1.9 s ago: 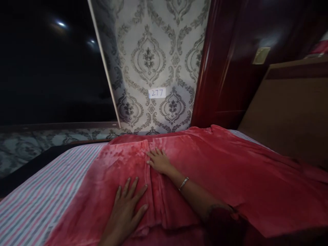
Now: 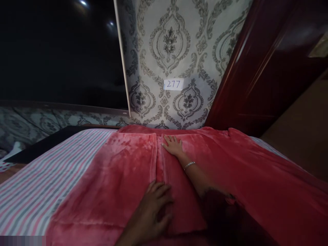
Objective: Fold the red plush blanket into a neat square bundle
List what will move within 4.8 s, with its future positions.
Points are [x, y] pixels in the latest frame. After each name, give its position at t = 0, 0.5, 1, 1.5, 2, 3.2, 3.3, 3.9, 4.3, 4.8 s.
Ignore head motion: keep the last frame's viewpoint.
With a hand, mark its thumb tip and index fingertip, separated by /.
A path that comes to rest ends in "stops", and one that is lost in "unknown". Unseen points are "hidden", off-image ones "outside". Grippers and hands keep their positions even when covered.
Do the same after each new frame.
left hand: [169, 214]/[176, 201] [173, 213]/[178, 200] [171, 210]/[178, 201] [163, 219]/[180, 208] [172, 222]/[179, 203] [166, 216]/[175, 208] [165, 216]/[175, 208] [166, 218]/[175, 209] [168, 224]/[175, 212] [163, 214]/[171, 202]
right hand: [162, 143]/[165, 136] [179, 188]/[174, 171] [192, 206]/[184, 190] [189, 228]/[181, 204] [187, 221]/[178, 211] [204, 176]/[198, 167] [203, 176]/[199, 167] [207, 180]/[203, 182] [176, 173]/[174, 157] [169, 184]/[163, 169]

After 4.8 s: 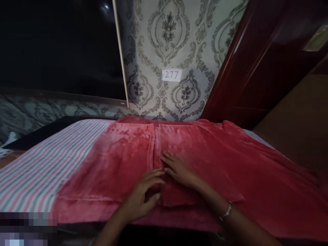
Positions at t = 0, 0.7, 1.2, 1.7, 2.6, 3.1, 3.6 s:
folded red plush blanket: [155, 161] [155, 161] [155, 161] [155, 161] [144, 167] [144, 162] [184, 159]
left hand: [157, 191]/[164, 182] [143, 191]/[143, 172] [82, 184]/[79, 172] [84, 186]/[77, 176] [75, 189]/[69, 178] [80, 176]/[70, 163] [215, 156]/[222, 145]
right hand: [163, 169]/[158, 156] [146, 168]/[144, 153] [139, 190]/[131, 175] [134, 164]/[128, 161] [99, 147]/[93, 150] [115, 127]/[107, 128] [194, 113]/[190, 113]

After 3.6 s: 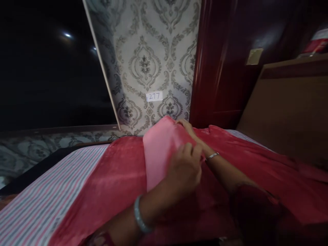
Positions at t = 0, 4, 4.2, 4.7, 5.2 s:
folded red plush blanket: [179, 171] [162, 166] stops
right hand: [178, 127]/[175, 127] [199, 167]/[197, 162] [202, 173]/[200, 171] [189, 154]/[195, 159] [192, 156]/[194, 160]

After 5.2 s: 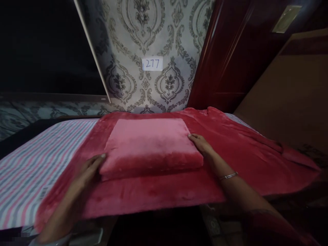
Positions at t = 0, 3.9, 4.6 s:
left hand: [107, 154]/[107, 158] [113, 168]/[111, 165] [113, 175]/[107, 166]
right hand: [186, 135]/[187, 139] [194, 156]/[190, 150] [194, 166]/[194, 155]

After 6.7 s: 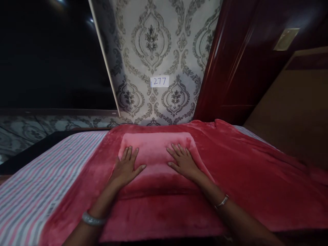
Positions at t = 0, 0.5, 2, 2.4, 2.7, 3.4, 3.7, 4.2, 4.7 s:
left hand: [144, 164]/[137, 149] [159, 199]/[170, 180] [143, 199]/[149, 181] [141, 201]/[147, 179] [131, 193]/[136, 176] [131, 194]/[133, 176] [130, 191]/[132, 173] [189, 195]/[195, 173] [188, 199]/[192, 179]
right hand: [168, 163]/[167, 149] [156, 161]/[149, 151] [141, 146]/[139, 138] [142, 145]/[139, 138] [128, 167]/[120, 158] [126, 149]/[123, 142] [131, 151]/[128, 139] [170, 153]/[164, 144] [171, 138]/[169, 134]

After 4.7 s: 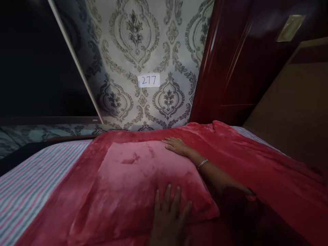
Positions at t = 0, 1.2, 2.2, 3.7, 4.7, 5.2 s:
folded red plush blanket: [146, 181] [146, 181] [146, 181] [146, 181] [149, 180] [138, 184]
left hand: [187, 228]/[190, 202] [163, 226]/[160, 201] [147, 190]/[154, 168] [127, 198]/[129, 175] [92, 223]/[105, 201] [21, 142]/[37, 115]
right hand: [164, 147]/[162, 141] [149, 155]/[146, 146] [140, 217]/[127, 203] [159, 179]/[156, 162] [210, 207]/[197, 186] [253, 122]/[251, 107]

